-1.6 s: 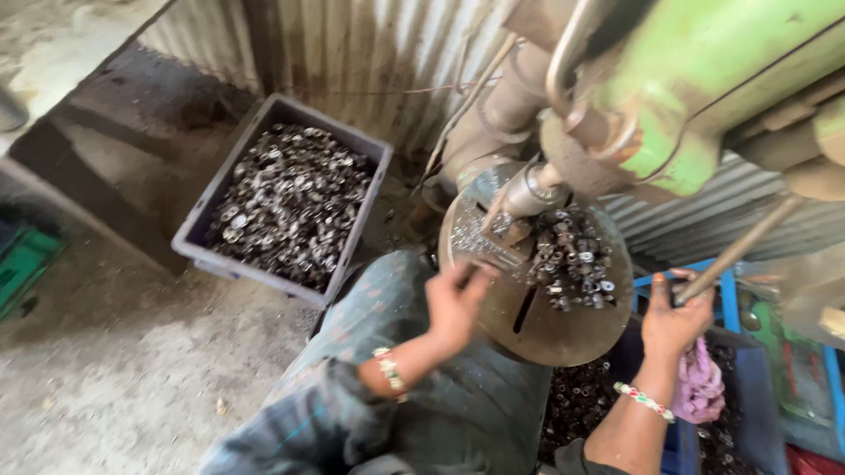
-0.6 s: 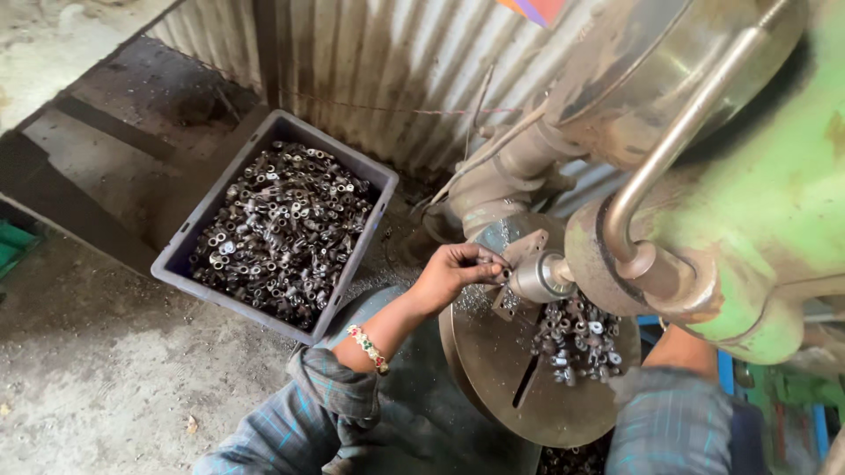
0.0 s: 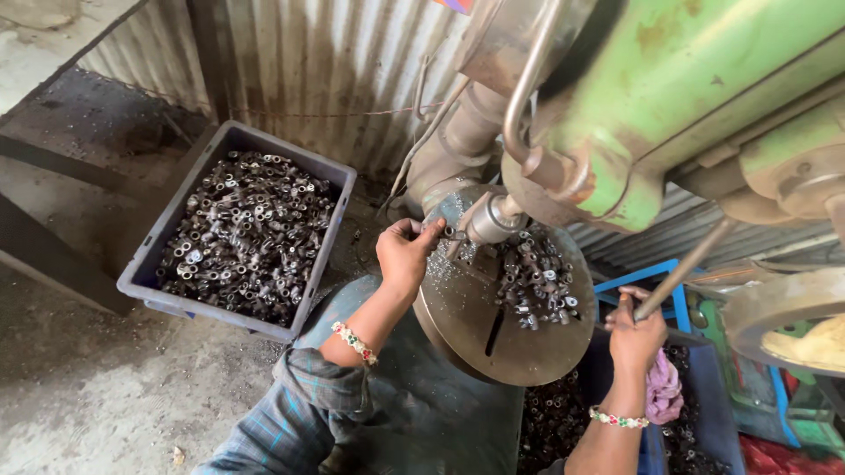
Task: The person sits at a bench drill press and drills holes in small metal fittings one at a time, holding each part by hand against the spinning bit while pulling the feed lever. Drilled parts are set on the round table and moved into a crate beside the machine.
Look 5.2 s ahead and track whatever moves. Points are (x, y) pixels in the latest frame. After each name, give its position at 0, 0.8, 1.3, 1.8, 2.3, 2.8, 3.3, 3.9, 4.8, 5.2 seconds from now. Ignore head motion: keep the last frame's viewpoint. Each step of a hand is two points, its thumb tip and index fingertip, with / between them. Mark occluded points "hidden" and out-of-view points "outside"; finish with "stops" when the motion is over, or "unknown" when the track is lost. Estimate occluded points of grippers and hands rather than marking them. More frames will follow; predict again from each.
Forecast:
drill press feed lever: (681, 270) hidden hidden (681, 266) (675, 270) (682, 266) (666, 260) (678, 259) (690, 268) (689, 269)
small metal fitting: (446, 232) (450, 246) (456, 236) (439, 229) (430, 226) (304, 193) hidden hidden hidden hidden
small metal fitting: hidden hidden hidden hidden hidden hidden hidden (469, 308) (456, 241) (464, 244)
left hand: (438, 220)/(428, 238) (454, 234)/(443, 247) (455, 223)/(445, 238) (441, 207)/(431, 217) (433, 203)/(422, 218) (277, 177)/(296, 194) (522, 330)/(528, 317) (477, 316)/(463, 292) (454, 238)/(455, 234) (459, 242)/(460, 237)
right hand: (625, 295)/(626, 293) (627, 228)/(635, 218) (624, 241)/(626, 241) (620, 293)/(625, 291) (612, 296)/(625, 295) (618, 289)/(627, 290) (603, 286)/(614, 286) (613, 285)/(624, 283) (629, 272)/(634, 269) (636, 172)/(642, 163)

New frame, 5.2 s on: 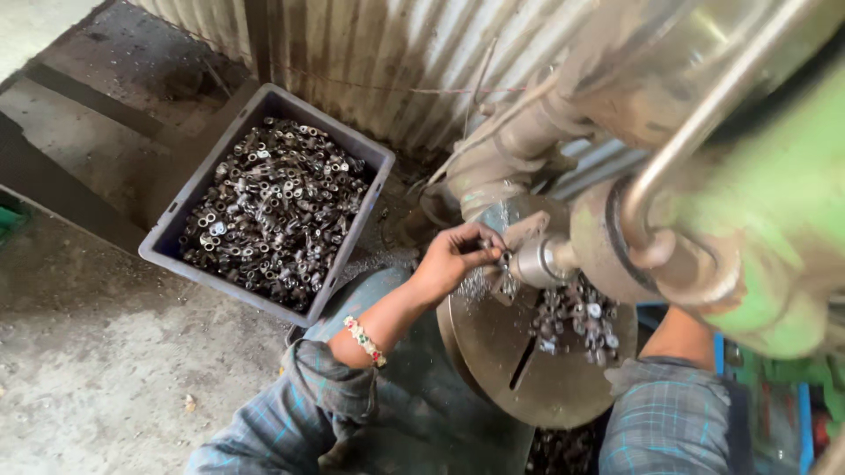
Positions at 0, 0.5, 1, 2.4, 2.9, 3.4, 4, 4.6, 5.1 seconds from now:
drill press feed lever: (749, 320) (746, 320) (754, 332) (748, 319) (744, 301) (740, 315) (760, 330) (754, 326) (749, 322)
small metal fitting: (502, 256) (474, 239) (486, 253) hidden hidden hidden hidden hidden hidden
small metal fitting: hidden hidden hidden hidden hidden (463, 238) (495, 253) (495, 254) (482, 243)
left hand: (497, 252)/(499, 247) (473, 228)/(463, 238) (480, 235)/(472, 247) (520, 350)/(523, 339) (543, 337)/(539, 327) (463, 245)/(465, 232) (489, 252)/(491, 250) (493, 249)/(495, 246) (481, 225)/(466, 243)
right hand: (711, 200)/(719, 192) (666, 332)/(671, 328) (673, 337)/(676, 332) (658, 333)/(681, 338) (656, 318)/(681, 322) (657, 322)/(679, 327) (672, 325)/(691, 329) (706, 216)/(705, 214) (673, 337)/(670, 331)

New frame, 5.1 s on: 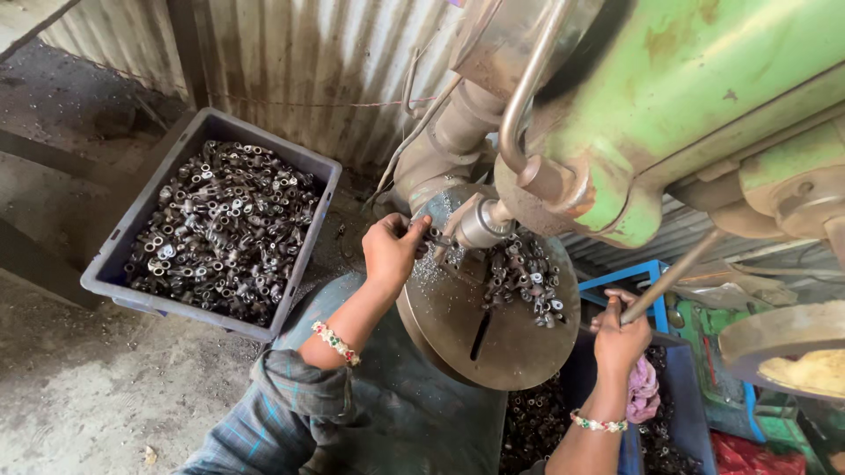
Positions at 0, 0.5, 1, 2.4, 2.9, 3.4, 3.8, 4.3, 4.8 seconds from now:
drill press feed lever: (671, 274) hidden hidden (659, 261) (669, 276) (657, 272) (663, 272) (671, 271) hidden
small metal fitting: hidden hidden hidden (419, 270) (442, 243) (448, 237) (460, 238) (437, 233) (455, 232)
left hand: (428, 217)/(417, 236) (442, 233)/(438, 248) (440, 222)/(438, 231) (436, 277)/(431, 258) (435, 249)/(438, 232) (446, 241)/(456, 232) (451, 238)/(455, 230) (431, 219)/(423, 231) (456, 219)/(443, 233)
right hand: (613, 299)/(610, 295) (611, 255)/(626, 239) (612, 219)/(613, 215) (594, 285)/(609, 283) (602, 294)/(616, 292) (616, 249)/(623, 248) (617, 185)/(617, 185) (612, 295)/(615, 290) (602, 247)/(604, 248)

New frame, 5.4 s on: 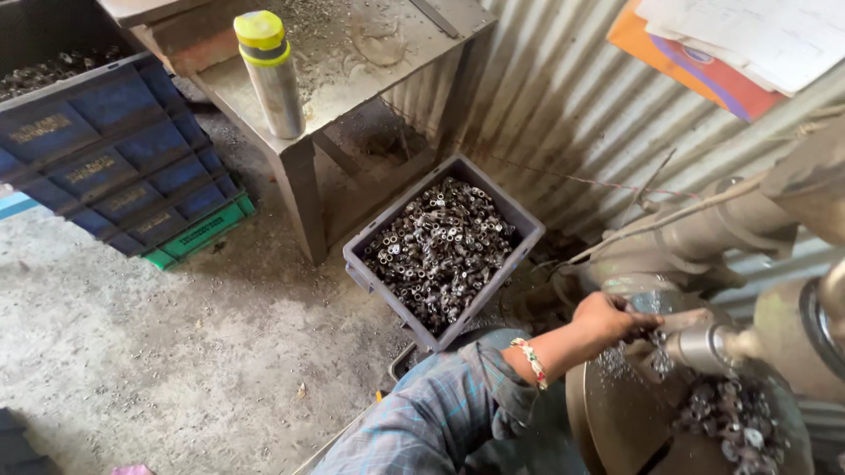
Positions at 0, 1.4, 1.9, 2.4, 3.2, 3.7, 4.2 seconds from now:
small metal fitting: hidden hidden hidden (604, 309) (626, 327) (641, 344) (612, 319)
left hand: (659, 322)/(640, 329) (693, 406)/(686, 392) (633, 308)/(621, 312) (616, 302)/(608, 303) (632, 309)/(619, 313) (647, 329)/(636, 330) (619, 290)/(596, 309)

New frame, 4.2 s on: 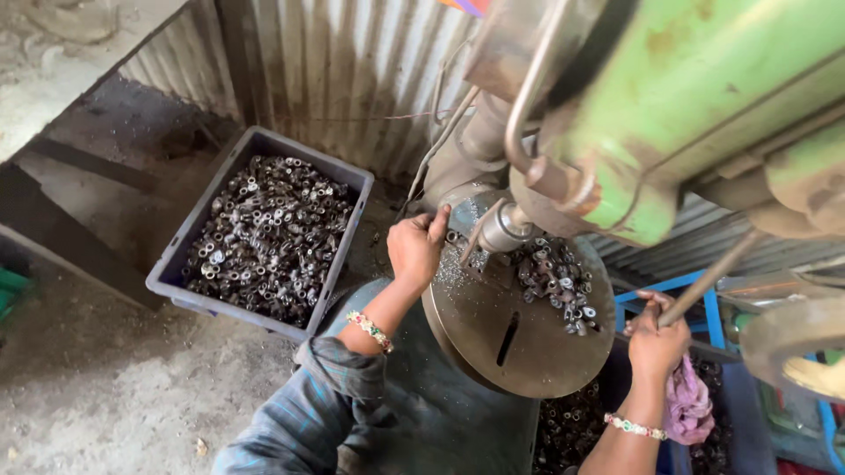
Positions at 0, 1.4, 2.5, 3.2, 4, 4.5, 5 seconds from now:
drill press feed lever: (709, 277) (728, 287) (695, 256) (716, 270) (711, 273) (708, 276) (701, 270)
small metal fitting: (452, 236) (384, 216) hidden hidden hidden hidden hidden
small metal fitting: hidden hidden hidden (461, 242) (490, 239) (453, 237) (462, 246)
left hand: (447, 209)/(438, 233) (356, 196)/(375, 206) (523, 300)/(525, 291) (460, 240)/(459, 233) (487, 234)/(488, 231) (445, 223)/(441, 237) (463, 233)/(454, 247)
right hand: (651, 301)/(642, 296) (653, 316)/(655, 303) (630, 283)/(649, 281) (643, 294)/(667, 291) unknown

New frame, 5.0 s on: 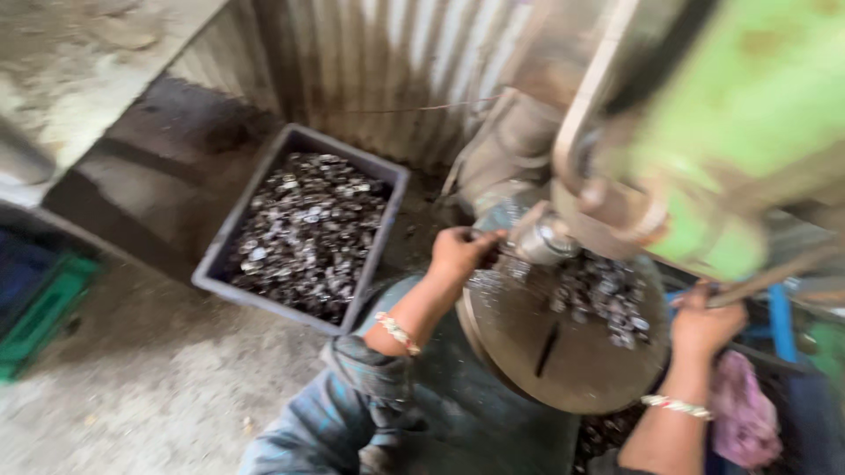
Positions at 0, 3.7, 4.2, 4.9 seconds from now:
small metal fitting: hidden (463, 252) (493, 238) (513, 229)
left hand: (501, 232)/(491, 246) (487, 250)/(467, 247) (500, 236)/(491, 227) (511, 221)/(515, 216)
right hand: (709, 271)/(701, 276) (697, 274)/(708, 286) (694, 283)/(718, 294) (722, 271)/(729, 274)

